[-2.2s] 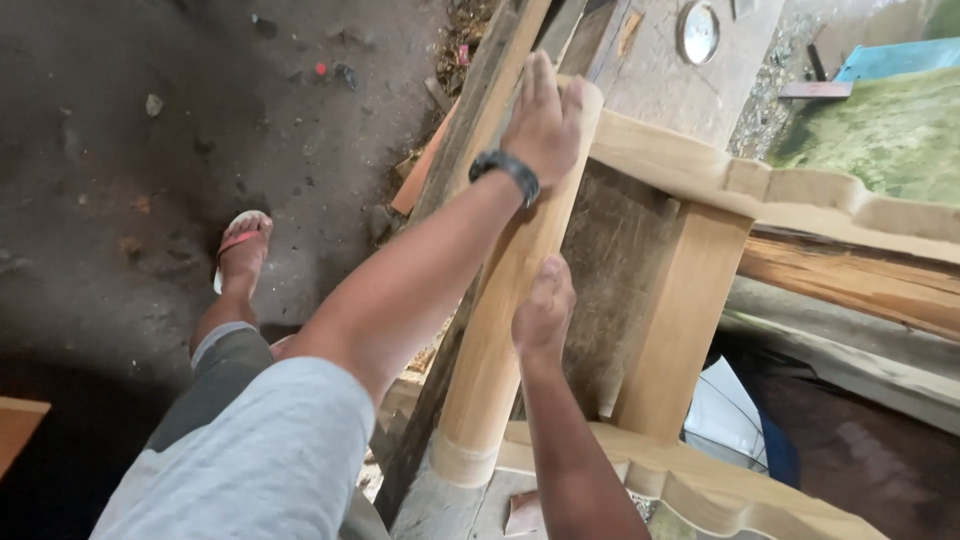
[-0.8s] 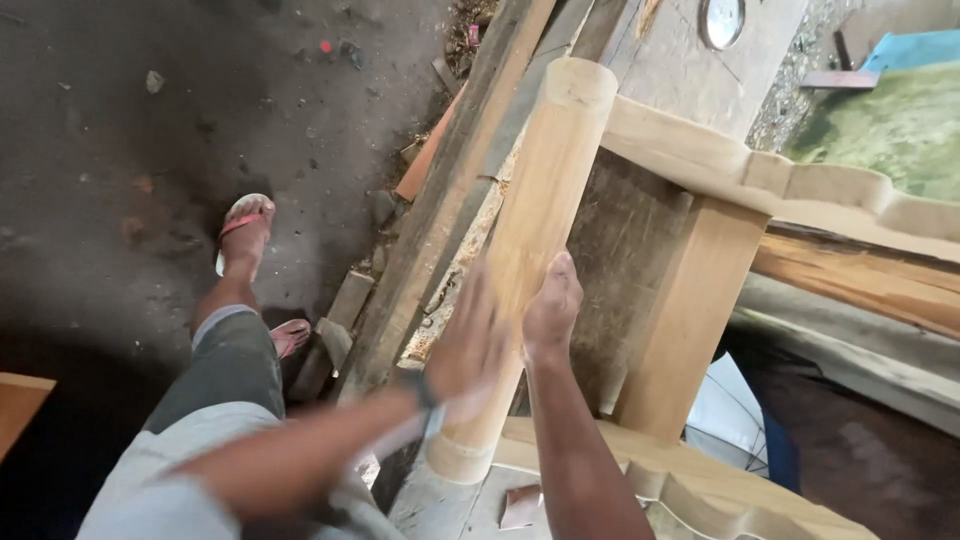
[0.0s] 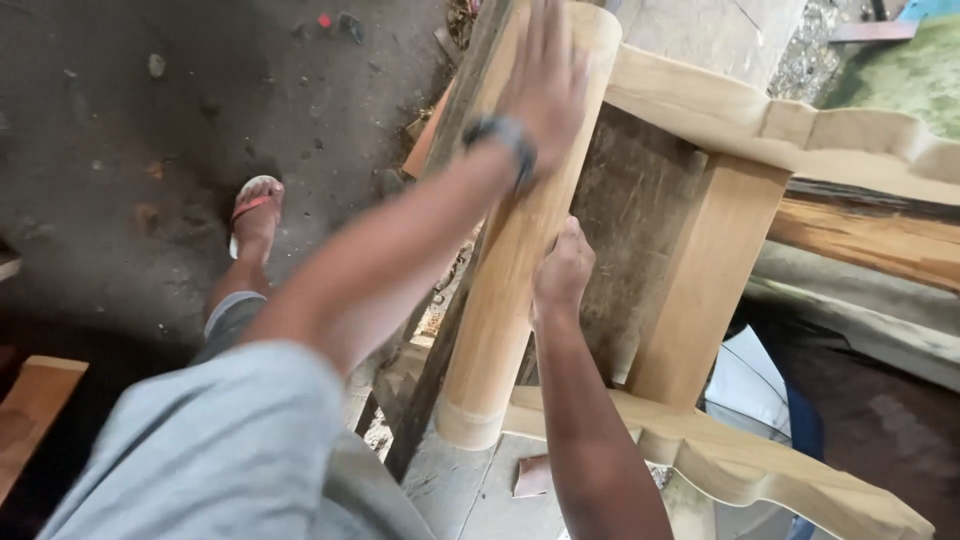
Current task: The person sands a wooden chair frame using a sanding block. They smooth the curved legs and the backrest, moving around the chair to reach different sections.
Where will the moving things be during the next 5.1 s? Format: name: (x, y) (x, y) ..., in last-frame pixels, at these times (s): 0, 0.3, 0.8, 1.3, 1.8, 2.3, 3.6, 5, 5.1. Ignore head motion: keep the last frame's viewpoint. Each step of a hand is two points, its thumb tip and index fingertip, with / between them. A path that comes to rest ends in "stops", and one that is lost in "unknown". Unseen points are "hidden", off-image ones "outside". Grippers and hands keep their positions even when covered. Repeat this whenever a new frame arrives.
small piece of sandpaper: (552, 63) (503, 241) (473, 360) (463, 390) (477, 359) (495, 299) (472, 381) (517, 193) (493, 334)
left hand: (576, 83)/(552, 25) (535, 244)/(519, 196) (498, 355)/(485, 302) (482, 380)/(469, 325) (504, 345)/(486, 286) (522, 292)/(497, 228) (500, 377)/(490, 322) (552, 195)/(527, 142) (525, 316)/(501, 256)
right hand: (574, 221)/(545, 223) (571, 215)/(543, 211) (529, 371)/(538, 338) (544, 387)/(527, 357) (543, 390)/(540, 355) (542, 389)/(545, 354) (536, 383)/(543, 347) (538, 388)/(549, 351) (541, 388)/(550, 354)

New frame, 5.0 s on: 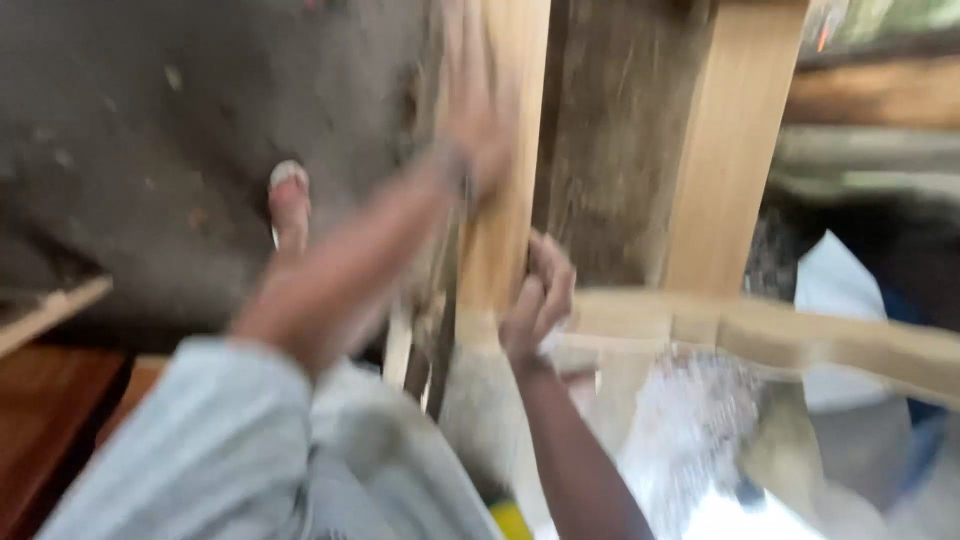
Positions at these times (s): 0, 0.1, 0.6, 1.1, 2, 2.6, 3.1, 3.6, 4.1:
small piece of sandpaper: (480, 78) (478, 226) (483, 211) (483, 139) (490, 12) outside (484, 14) (502, 27) (499, 150)
left hand: (514, 69)/(479, 20) (507, 202)/(471, 144) (505, 190)/(479, 125) (505, 134)/(481, 76) (521, 75)/(498, 22) (521, 2)/outside (505, 14)/outside (526, 54)/outside (523, 132)/(494, 72)

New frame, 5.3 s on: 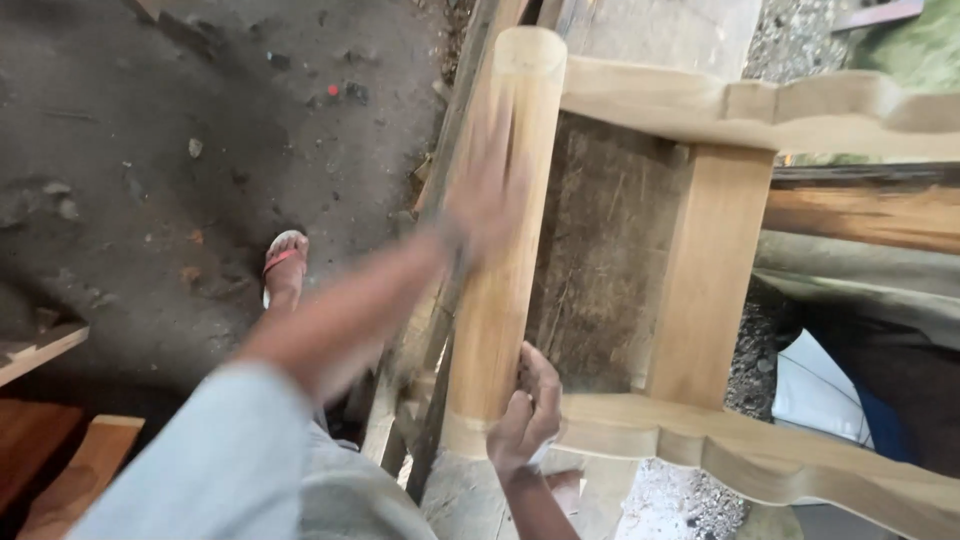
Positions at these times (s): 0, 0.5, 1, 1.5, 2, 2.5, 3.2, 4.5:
small piece of sandpaper: (498, 158) (470, 315) (454, 386) (461, 374) (468, 352) (490, 228) (467, 398) (502, 192)
left hand: (519, 170)/(499, 115) (474, 318)/(462, 267) (482, 383)/(465, 329) (503, 359)/(504, 313) (493, 335)/(482, 288) (516, 222)/(494, 172) (494, 377)/(471, 321) (534, 206)/(507, 157)
right hand: (524, 393)/(530, 354) (524, 395)/(524, 354) (521, 401)/(522, 358) (518, 398)/(522, 352) (520, 404)/(525, 356) (522, 398)/(528, 356) (533, 399)/(538, 359) (539, 399)/(553, 361)

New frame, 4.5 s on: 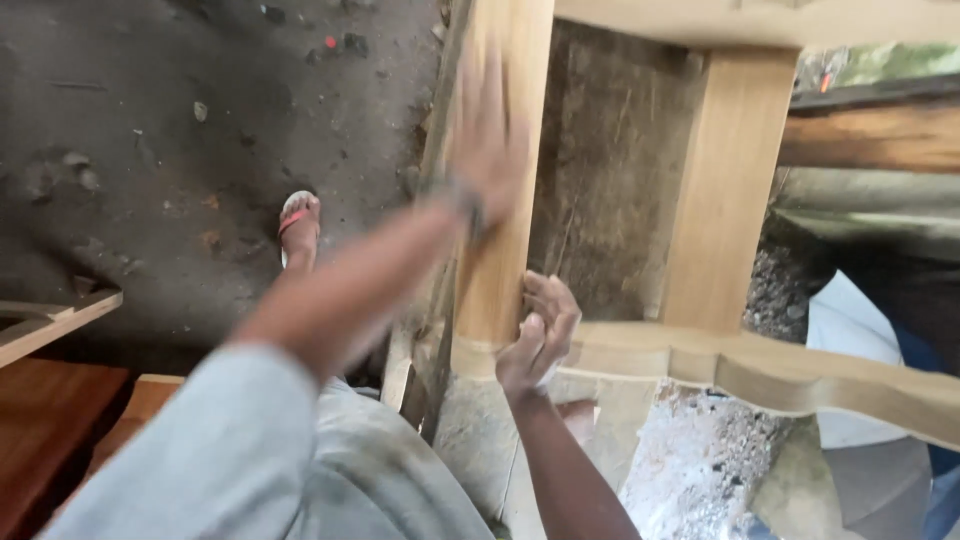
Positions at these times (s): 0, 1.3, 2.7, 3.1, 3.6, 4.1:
small piece of sandpaper: (495, 111) (487, 106) (464, 270) (470, 322) (481, 250) (486, 76)
left hand: (528, 122)/(498, 73) (503, 116)/(485, 77) (495, 243)/(473, 190) (501, 300)/(473, 240) (507, 232)/(480, 171) (514, 77)/(486, 29)

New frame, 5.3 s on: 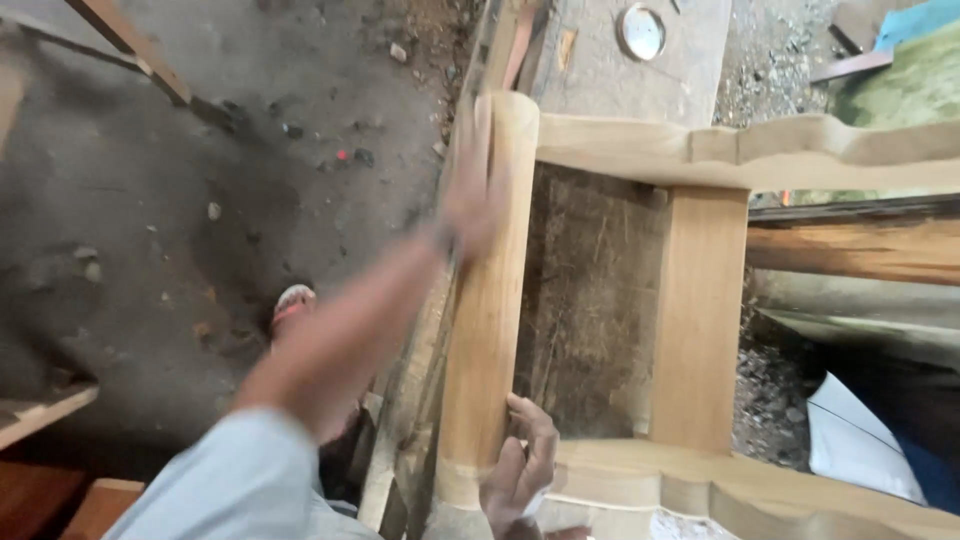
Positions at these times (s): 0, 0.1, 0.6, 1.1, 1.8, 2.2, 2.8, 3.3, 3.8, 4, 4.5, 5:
small piece of sandpaper: (482, 165) (473, 319) (484, 198) (497, 102) (486, 238) (501, 99) (491, 134) (477, 247) (469, 351) (481, 194) (482, 216) (483, 242)
left hand: (504, 156)/(485, 105) (495, 304)/(481, 248) (502, 200)/(492, 152) (508, 112)/(500, 69) (503, 229)/(501, 180) (515, 117)/(512, 75) (508, 144)/(488, 94) (494, 262)/(480, 218) (493, 335)/(473, 289) (511, 195)/(486, 156) (501, 216)/(481, 171) (493, 264)/(487, 193)

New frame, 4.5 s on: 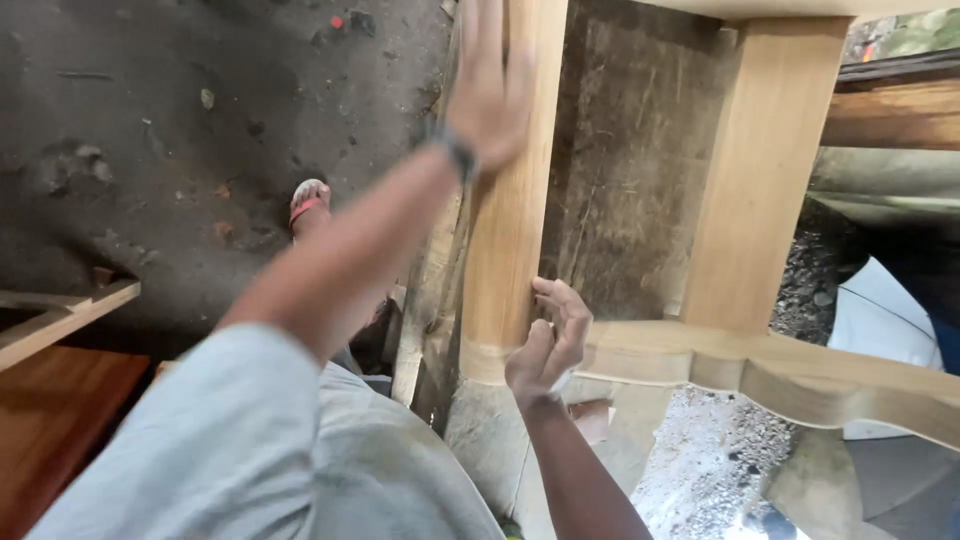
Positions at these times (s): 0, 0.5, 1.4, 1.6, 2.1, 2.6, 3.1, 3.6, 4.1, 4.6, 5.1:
small piece of sandpaper: (498, 66) (499, 102) (484, 267) (496, 202) (479, 291) (475, 331) (498, 140) outside (501, 30) (440, 280) hidden
left hand: (521, 64)/(495, 2) (512, 129)/(504, 35) (517, 237)/(502, 188) (528, 193)/(500, 135) (514, 281)/(497, 222) (506, 314)/(502, 268) (523, 117)/(501, 37) outside (521, 28)/outside (441, 229)/(465, 209) (466, 266)/(517, 250)
right hand: (547, 324)/(555, 286) (548, 322)/(551, 287) (546, 320)/(554, 284) (548, 320)/(546, 287) (546, 322)/(548, 287) (546, 322)/(546, 287) (546, 324)/(553, 286) (546, 325)/(549, 287) (548, 320)/(555, 283) (464, 332)/(499, 277) (542, 302)/(568, 270)

